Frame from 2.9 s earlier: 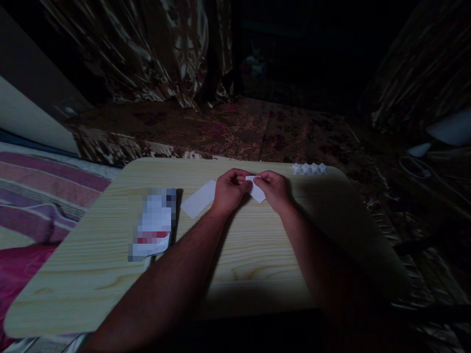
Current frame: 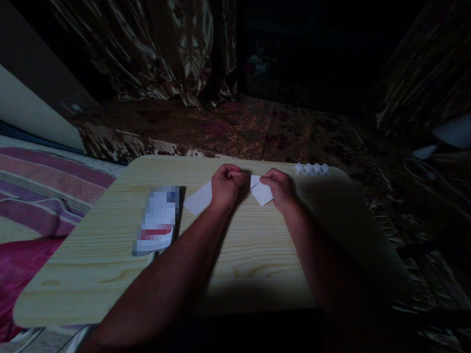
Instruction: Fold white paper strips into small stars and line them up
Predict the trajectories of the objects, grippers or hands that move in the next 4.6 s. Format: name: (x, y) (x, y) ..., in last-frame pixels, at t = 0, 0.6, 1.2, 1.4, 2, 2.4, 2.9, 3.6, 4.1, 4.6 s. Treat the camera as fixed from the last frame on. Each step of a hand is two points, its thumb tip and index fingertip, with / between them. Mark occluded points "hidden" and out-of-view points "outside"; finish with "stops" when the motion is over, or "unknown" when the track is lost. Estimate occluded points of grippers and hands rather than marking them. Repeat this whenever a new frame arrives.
folded white paper: (261, 191) (261, 191) (263, 191) (263, 191) (264, 190) (265, 187) (252, 179) (253, 185) (249, 175) (247, 166)
left hand: (248, 175)/(240, 171) (253, 178)/(250, 183) (254, 177)/(252, 185) (255, 177)/(252, 186) (256, 177)/(252, 189) (257, 181)/(254, 187) (247, 172)/(245, 176) (256, 183)/(250, 173) (252, 177)/(242, 165) (253, 177)/(246, 181)

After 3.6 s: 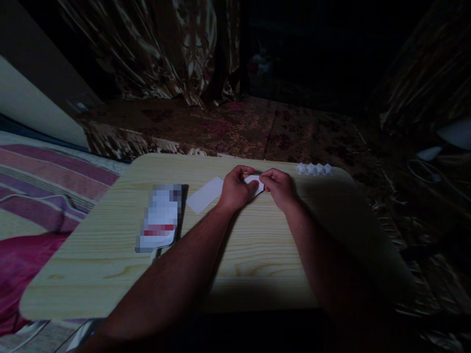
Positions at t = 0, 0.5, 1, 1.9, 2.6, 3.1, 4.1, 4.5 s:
folded white paper: (255, 184) (252, 174) (250, 164) (252, 166) (254, 168) (253, 168) (258, 179) (258, 181)
left hand: (258, 182)/(253, 172) (255, 176)/(245, 164) (255, 176)/(249, 180) (259, 179)/(255, 184) (261, 182)/(258, 185) (260, 182)/(257, 186) (250, 176)/(250, 170) (250, 178)/(251, 173)

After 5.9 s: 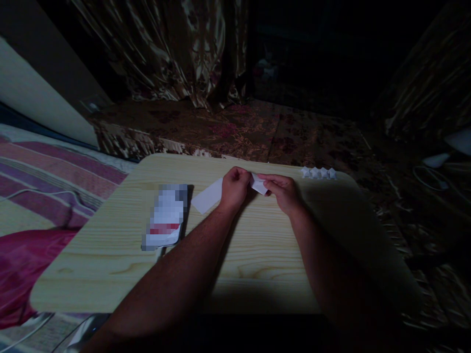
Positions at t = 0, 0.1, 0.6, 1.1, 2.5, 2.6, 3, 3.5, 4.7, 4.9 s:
left hand: (250, 174)/(247, 177) (253, 173)/(250, 181) (258, 177)/(255, 182) (259, 179)/(258, 181) (260, 181)/(258, 172) (262, 183)/(260, 173) (264, 185)/(262, 177) stops
right hand: (265, 182)/(259, 176) (263, 182)/(258, 176) (260, 185)/(257, 171) (263, 180)/(260, 178) (262, 182)/(267, 166) (263, 182)/(268, 163) (265, 181)/(269, 175) (265, 181)/(267, 180) stops

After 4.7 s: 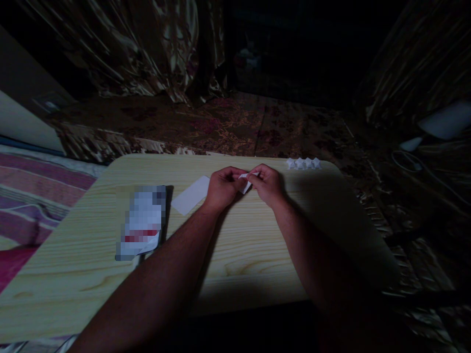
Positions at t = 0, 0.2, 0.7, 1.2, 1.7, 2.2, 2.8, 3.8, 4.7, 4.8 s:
left hand: (249, 179)/(247, 175) (249, 179)/(247, 175) (245, 177)/(245, 174) (243, 175)/(241, 170) stops

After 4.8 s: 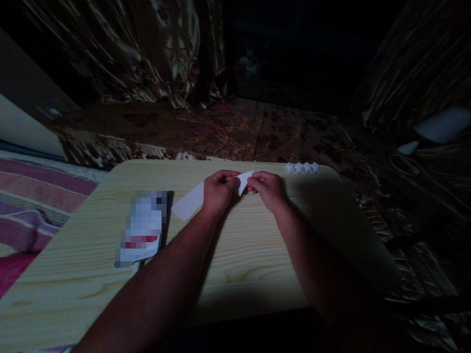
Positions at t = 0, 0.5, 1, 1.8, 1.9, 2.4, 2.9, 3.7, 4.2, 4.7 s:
right hand: (247, 179)/(248, 181) (246, 181)/(253, 185) (252, 177)/(257, 180) (248, 179)/(251, 182) (247, 179)/(250, 183) (246, 179)/(248, 183) (243, 181)/(249, 183) (253, 175)/(259, 180) (245, 179)/(250, 184) (242, 181)/(246, 186)

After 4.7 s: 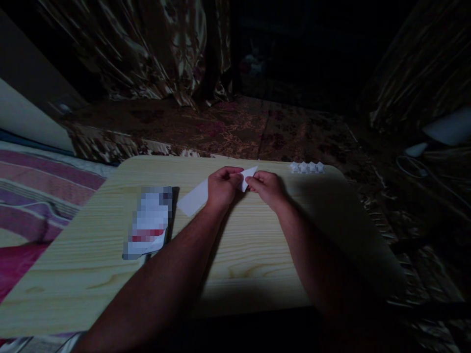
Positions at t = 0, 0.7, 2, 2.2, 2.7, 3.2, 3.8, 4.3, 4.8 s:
right hand: (247, 178)/(251, 184) (243, 182)/(248, 188) (240, 183)/(241, 187) (240, 184)/(243, 189) (239, 185)/(244, 191) stops

